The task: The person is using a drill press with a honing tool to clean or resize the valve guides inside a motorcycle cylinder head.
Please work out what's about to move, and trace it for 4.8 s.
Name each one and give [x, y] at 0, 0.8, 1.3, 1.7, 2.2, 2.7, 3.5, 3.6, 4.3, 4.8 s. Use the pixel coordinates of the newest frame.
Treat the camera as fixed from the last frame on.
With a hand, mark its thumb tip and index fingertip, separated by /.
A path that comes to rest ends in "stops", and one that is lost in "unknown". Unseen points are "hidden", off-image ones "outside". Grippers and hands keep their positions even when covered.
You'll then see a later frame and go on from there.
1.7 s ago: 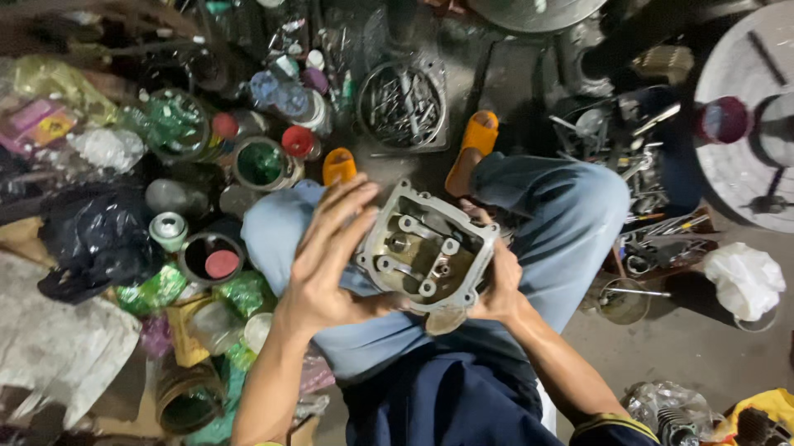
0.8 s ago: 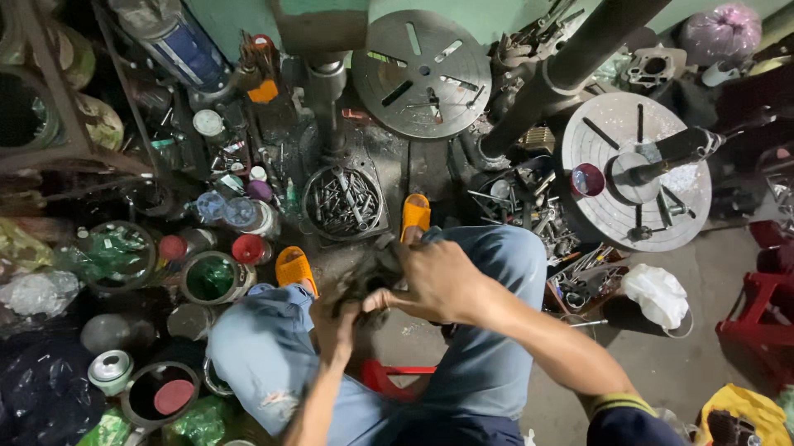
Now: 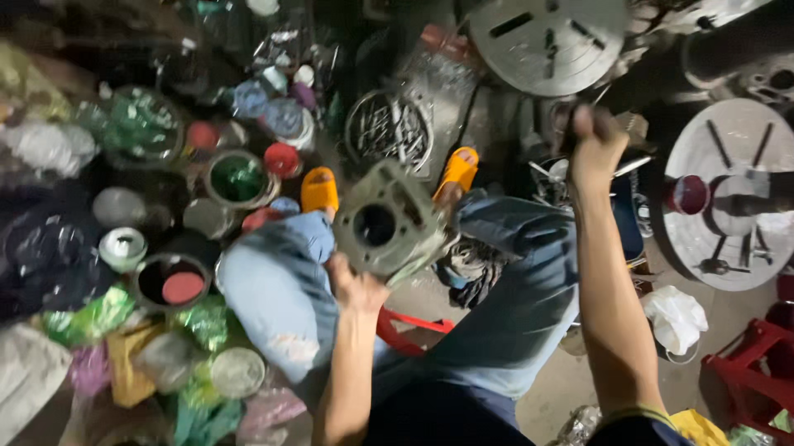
aluminium motorcycle cylinder head: [387, 223] [416, 240] [428, 250] [423, 251] [422, 257] [422, 271] [287, 199] [257, 174] [253, 192] [370, 216]
thin steel reamer rod: [600, 97] [450, 263] [451, 270] [448, 273] hidden hidden [268, 223] [239, 193] [257, 200] [374, 225]
left hand: [331, 244]/[358, 225] [395, 258]/[381, 232] [417, 269]/[399, 250] [413, 267]/[393, 253] [431, 286]/[412, 250] [423, 297]/[404, 260] [226, 257]/[261, 184] [204, 228]/[214, 170] [237, 233]/[219, 208] [352, 233]/[348, 209]
right hand: [576, 117]/[574, 118] [480, 293]/[468, 303] [476, 292]/[458, 298] [472, 298]/[456, 308] [456, 288]/[454, 267] [441, 299]/[454, 245] [491, 180]/[489, 177] [451, 181]/[449, 181] [433, 146]/[440, 149] [563, 244]/[539, 241]

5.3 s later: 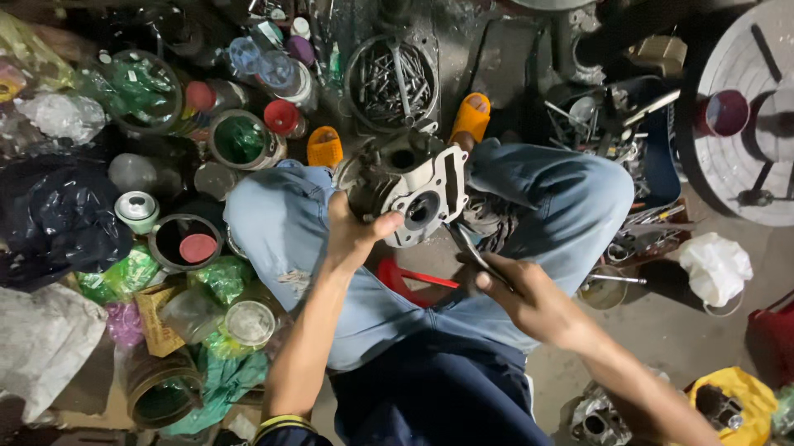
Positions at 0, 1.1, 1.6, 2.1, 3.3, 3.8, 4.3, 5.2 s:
aluminium motorcycle cylinder head: [407, 188] [411, 218] [425, 228] [445, 231] [453, 216] [245, 107] [273, 114] [466, 126]
thin steel reamer rod: [419, 213] [435, 248] [449, 256] [468, 259] [479, 246] hidden hidden hidden
metal pliers: [478, 258] [448, 272] [458, 279] [479, 276] [489, 263] [461, 185] hidden hidden
left hand: [414, 221]/[393, 202] [417, 259]/[388, 208] [429, 269]/[411, 231] [454, 264]/[434, 231] [458, 259]/[432, 232] [247, 139]/[200, 129] [268, 136]/[243, 118] [400, 123]/[391, 89]
right hand: [476, 283]/[474, 294] [449, 302]/[432, 289] [454, 300]/[441, 301] [478, 300]/[473, 293] [489, 287]/[496, 295] [447, 222]/[453, 223] [364, 174]/[375, 178] [490, 143]/[495, 108]

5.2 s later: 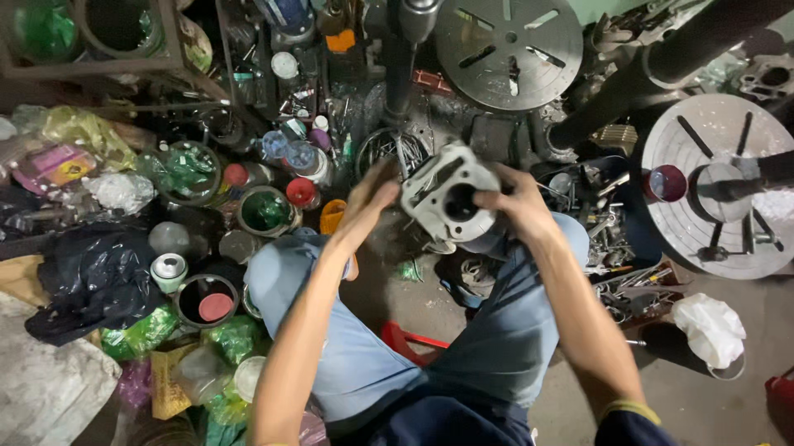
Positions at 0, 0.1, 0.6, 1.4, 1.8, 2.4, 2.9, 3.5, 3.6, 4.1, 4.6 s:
aluminium motorcycle cylinder head: [452, 195] [433, 194] [402, 120] [404, 78] [402, 71] [403, 54] [405, 52] [404, 47] [403, 48] [403, 57] [414, 213]
left hand: [397, 192]/[392, 167] [406, 189]/[400, 180] [392, 120]/[374, 137] [385, 72]/[377, 73] [382, 74]/[386, 77] [382, 55]/[387, 64] [379, 58]/[385, 68] [381, 49]/[386, 65] [380, 46]/[387, 62] [384, 51]/[382, 59] [414, 186]/[403, 188]
right hand: [470, 207]/[474, 181] [442, 193]/[446, 166] [426, 108]/[437, 131] [426, 107]/[426, 92] [424, 98]/[424, 81] [425, 81]/[426, 72] [426, 73]/[428, 66] [423, 75]/[427, 64] [421, 75]/[426, 64] [422, 87]/[429, 73] [457, 189]/[457, 186]

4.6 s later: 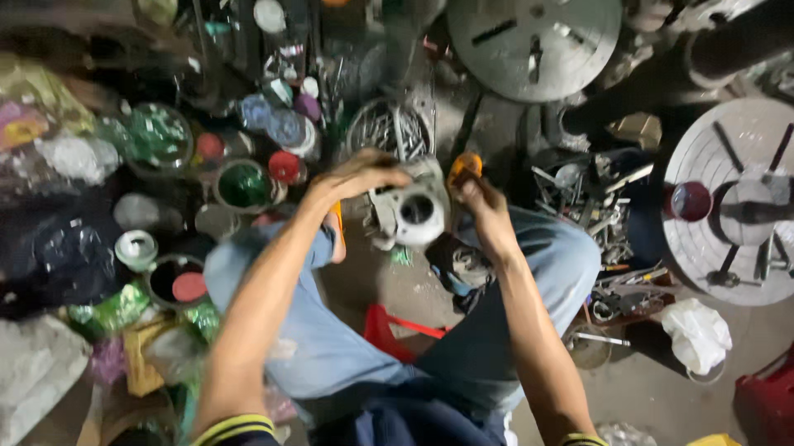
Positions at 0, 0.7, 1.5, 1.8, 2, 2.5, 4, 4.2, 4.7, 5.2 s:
aluminium motorcycle cylinder head: [409, 208] [407, 249] [161, 173] [152, 168] [196, 154] [369, 217] [403, 279] [399, 277] [409, 269] [283, 177]
thin steel reamer rod: hidden hidden [136, 186] [137, 193] [180, 178] hidden hidden hidden hidden [263, 190]
left hand: [412, 181]/[400, 176] [306, 223]/[336, 210] [98, 196]/[116, 171] [100, 201]/[122, 182] [146, 188]/[164, 171] [334, 213]/[328, 199] [401, 294]/[370, 267] [408, 296]/[377, 272] [421, 294]/[388, 278] [230, 189]/[247, 171]
right hand: [461, 187]/[461, 177] [435, 277]/[421, 260] [398, 217]/[399, 215] [376, 227]/[381, 229] [369, 254]/[371, 261] [451, 315]/[457, 313] [415, 325]/[431, 233] [410, 307]/[432, 242] [416, 293]/[438, 248] [433, 207]/[439, 204]

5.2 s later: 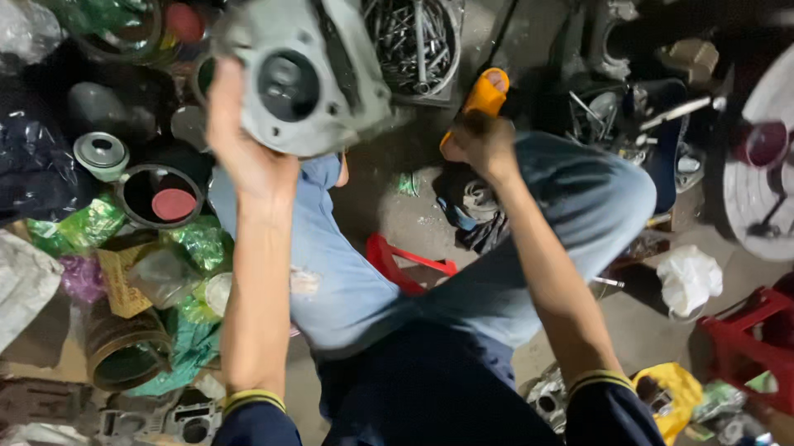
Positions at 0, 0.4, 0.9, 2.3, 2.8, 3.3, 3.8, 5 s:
aluminium motorcycle cylinder head: [304, 74] [162, 74] [294, 103] [443, 286] [441, 291] [439, 294] [441, 280] [291, 76]
thin steel reamer rod: [278, 90] [130, 113] [286, 129] hidden hidden hidden hidden hidden
long flat steel bar: [419, 43] [419, 43] [485, 107] [666, 255] [640, 263] [653, 251] [650, 241] hidden
left hand: [235, 83]/[255, 61] [75, 104]/[126, 74] [259, 128]/[239, 97] [443, 331]/[449, 319] [442, 336]/[448, 318] [430, 332]/[451, 315] [432, 325]/[452, 302] [291, 91]/[247, 67]
right hand: [460, 137]/[465, 134] [427, 95]/[436, 97] [463, 148]/[472, 137] [592, 276]/[578, 265] [581, 292]/[555, 274] [535, 280]/[529, 282] [569, 252]/[559, 257] [370, 114]/[362, 104]

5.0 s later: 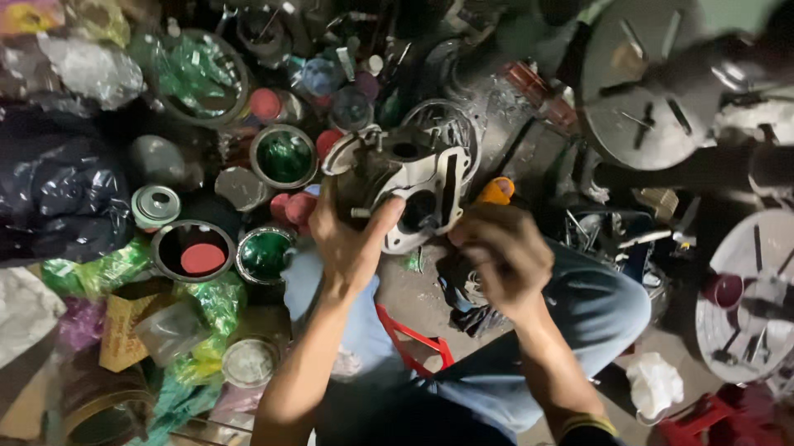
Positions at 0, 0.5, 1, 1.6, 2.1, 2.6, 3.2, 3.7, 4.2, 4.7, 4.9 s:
aluminium motorcycle cylinder head: [403, 192] [462, 207] [508, 280] [527, 287] [509, 146] [544, 89] [557, 85] [576, 75] [593, 67] stops
left hand: [406, 206]/[364, 176] [449, 198]/[413, 179] [486, 305]/[446, 265] [519, 324]/[510, 251] [515, 138]/[458, 140] [539, 92]/[519, 87] [551, 86]/[528, 71] [582, 75]/[556, 69] [599, 65]/[567, 62] [600, 65]/[564, 67] [593, 68]/[559, 67]
right hand: [469, 237]/[459, 224] [633, 359]/[622, 352] [557, 345]/[536, 284] [534, 305]/[544, 261] [596, 129]/[567, 138] [566, 127]/[555, 104] [588, 128]/[572, 105] [602, 127]/[589, 103] [620, 113]/[612, 93] stops

